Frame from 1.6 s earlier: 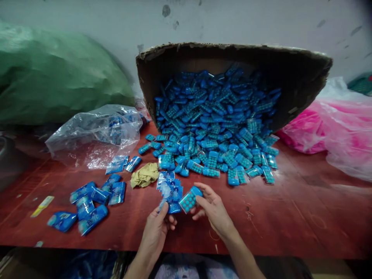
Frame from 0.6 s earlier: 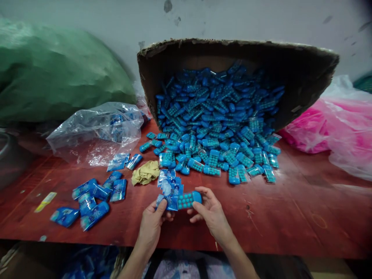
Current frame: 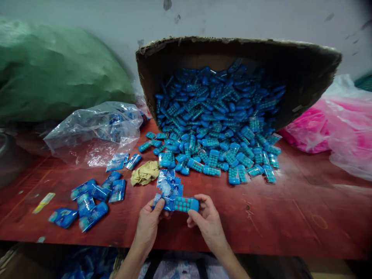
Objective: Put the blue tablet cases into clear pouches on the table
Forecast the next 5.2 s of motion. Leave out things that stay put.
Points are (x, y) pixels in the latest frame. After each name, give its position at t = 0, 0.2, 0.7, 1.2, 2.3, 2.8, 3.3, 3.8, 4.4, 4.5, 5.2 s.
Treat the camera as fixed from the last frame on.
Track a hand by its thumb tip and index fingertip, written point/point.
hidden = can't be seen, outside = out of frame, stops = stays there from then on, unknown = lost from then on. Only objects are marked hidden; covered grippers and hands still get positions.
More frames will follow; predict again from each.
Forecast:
blue tablet case: (186, 205) (186, 206) (179, 207) (181, 206) (175, 206) (175, 210) (175, 208) (176, 209) (123, 195) (127, 198) (127, 198)
blue printed plastic pouch: (164, 203) (166, 203) (164, 202) (169, 196) (172, 203) (173, 206) (173, 206) (173, 207) (123, 195) (126, 198) (126, 198)
blue printed plastic pouch: hidden hidden hidden hidden hidden hidden hidden hidden (172, 193) (172, 193) (170, 201)
left hand: (165, 199)/(165, 206) (166, 199)/(166, 206) (169, 199)/(169, 200) (173, 197)/(173, 196) (172, 202)/(177, 203) (174, 206)/(179, 203) (176, 205)/(182, 205) (178, 209)/(183, 206) (119, 202)/(134, 195) (131, 204)/(140, 199) (172, 198)/(173, 199)
right hand: (190, 210)/(195, 200) (190, 210)/(194, 199) (183, 218)/(184, 208) (182, 215)/(187, 209) (181, 216)/(181, 210) (177, 228)/(182, 193) (181, 218)/(180, 197) (182, 216)/(178, 204) (181, 207)/(178, 198) (180, 200)/(179, 191) (177, 200)/(177, 191)

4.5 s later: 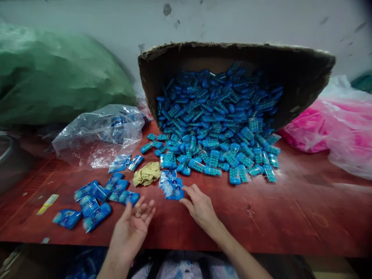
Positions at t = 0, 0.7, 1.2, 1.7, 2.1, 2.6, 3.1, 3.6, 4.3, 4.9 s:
blue tablet case: (213, 171) (213, 171) (213, 171) (213, 171) (213, 171) (211, 171) (198, 192) (196, 199) (188, 205) (180, 213)
blue printed plastic pouch: (174, 193) (172, 201) (170, 215) (174, 197) (184, 195) (176, 201) (176, 201) (174, 202) (171, 203) (174, 208)
left hand: (134, 204)/(143, 199) (174, 198)/(175, 199) (171, 208)/(171, 211) (179, 194)/(177, 196) (188, 190)/(187, 193) (175, 201)/(174, 206) (175, 201)/(175, 205) (173, 202)/(173, 207) (172, 200)/(172, 200) (176, 205)/(180, 201)
right hand: (182, 200)/(180, 191) (179, 200)/(178, 191) (181, 192)/(178, 187) (181, 195)/(182, 202) (189, 187)/(191, 200) (207, 177)/(204, 173) (205, 186)/(201, 176) (206, 199)/(202, 183) (197, 211)/(192, 195) (186, 221)/(184, 203)

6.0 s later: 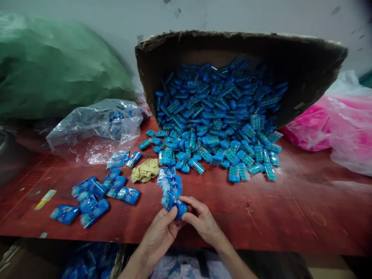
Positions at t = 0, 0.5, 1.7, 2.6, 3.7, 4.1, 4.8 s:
blue tablet case: (176, 206) (174, 207) (118, 191) (109, 202) stops
blue printed plastic pouch: (174, 204) (172, 205) (117, 191) (108, 201) stops
blue tablet case: (196, 166) (196, 166) (196, 166) (196, 166) (200, 168) (200, 186) (200, 192)
blue printed plastic pouch: hidden hidden (172, 191) (171, 196) (172, 199) stops
left hand: (177, 205)/(183, 202) (173, 203)/(180, 199) (114, 196)/(131, 187) (174, 195)/(174, 197) (171, 196)/(170, 202) stops
right hand: (182, 216)/(179, 199) (179, 217)/(181, 192) (180, 204)/(178, 192) (178, 196)/(175, 192) (196, 171)/(196, 160) (199, 185)/(202, 177) (200, 191)/(205, 184)

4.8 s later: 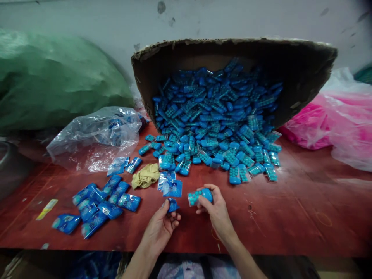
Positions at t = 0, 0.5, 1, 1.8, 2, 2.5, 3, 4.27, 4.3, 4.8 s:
blue tablet case: (200, 197) (196, 201) (196, 201) (190, 204) (189, 205) (190, 205) (188, 210) (178, 206) (177, 206) (178, 202)
left hand: (171, 202)/(172, 206) (172, 203)/(174, 208) (171, 204)/(174, 206) (170, 203)/(175, 206) (169, 201)/(174, 204) (169, 202)/(172, 204) (167, 201)/(169, 203) (181, 208)/(185, 202) (181, 209)/(185, 202) (180, 205)/(184, 199)
right hand: (201, 196)/(206, 188) (196, 201)/(202, 192) (197, 201)/(202, 192) (189, 208)/(195, 197) (189, 208)/(194, 197) (189, 209)/(196, 200) (186, 214)/(193, 205) (186, 219)/(184, 196) (186, 219)/(184, 196) (185, 212)/(185, 202)

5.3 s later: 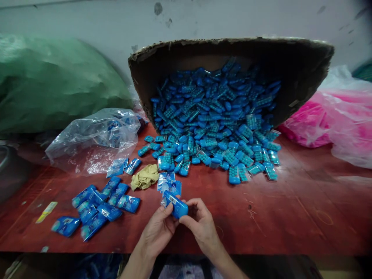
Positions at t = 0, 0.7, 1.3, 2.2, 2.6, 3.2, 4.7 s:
blue tablet case: (176, 205) (177, 206) (102, 187) stops
blue printed plastic pouch: (174, 204) (176, 204) (102, 187) stops
blue printed plastic pouch: hidden hidden (170, 190) (169, 190) (169, 189) (163, 186) (167, 204)
left hand: (175, 203)/(176, 199) (180, 205)/(184, 205) (146, 208)/(150, 205) (163, 204)/(164, 202) (163, 202)/(164, 201) (162, 200)/(158, 197) (170, 200)/(167, 205)
right hand: (181, 218)/(185, 209) (178, 222)/(179, 200) (176, 192)/(176, 190) (174, 190)/(175, 185) (173, 190)/(175, 184) (170, 189)/(169, 190) (165, 164)/(168, 165)

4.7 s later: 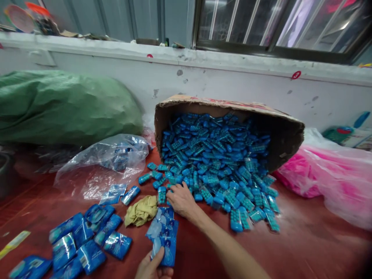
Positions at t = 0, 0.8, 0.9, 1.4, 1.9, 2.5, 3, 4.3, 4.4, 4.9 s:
blue printed plastic pouch: (164, 250) (167, 251) (167, 253) (163, 255) (161, 259) (165, 250) (162, 254) (165, 256) stops
blue tablet case: hidden (201, 220) (199, 220) (196, 240) (194, 239) (184, 253) (185, 256) (191, 248) (189, 249) (189, 256)
blue tablet case: hidden hidden (209, 215) (201, 227) stops
blue tablet case: hidden (218, 211) (217, 212) (210, 220) stops
left hand: (168, 245)/(163, 252) (170, 247)/(166, 254) (170, 246)/(165, 254) (168, 248)/(166, 250) (163, 251)/(161, 259) (160, 248)/(160, 258) (159, 248)/(159, 252) (161, 253)/(162, 264) (162, 252)/(164, 262) (162, 249)/(165, 263)
right hand: (167, 198)/(169, 200) (198, 228)/(196, 216) (202, 226)/(198, 217) (173, 248)/(173, 230) (187, 245)/(186, 234) (185, 259)/(185, 246) (186, 264)/(183, 247) (190, 251)/(185, 242) (188, 251)/(184, 240) (189, 256)/(185, 241)

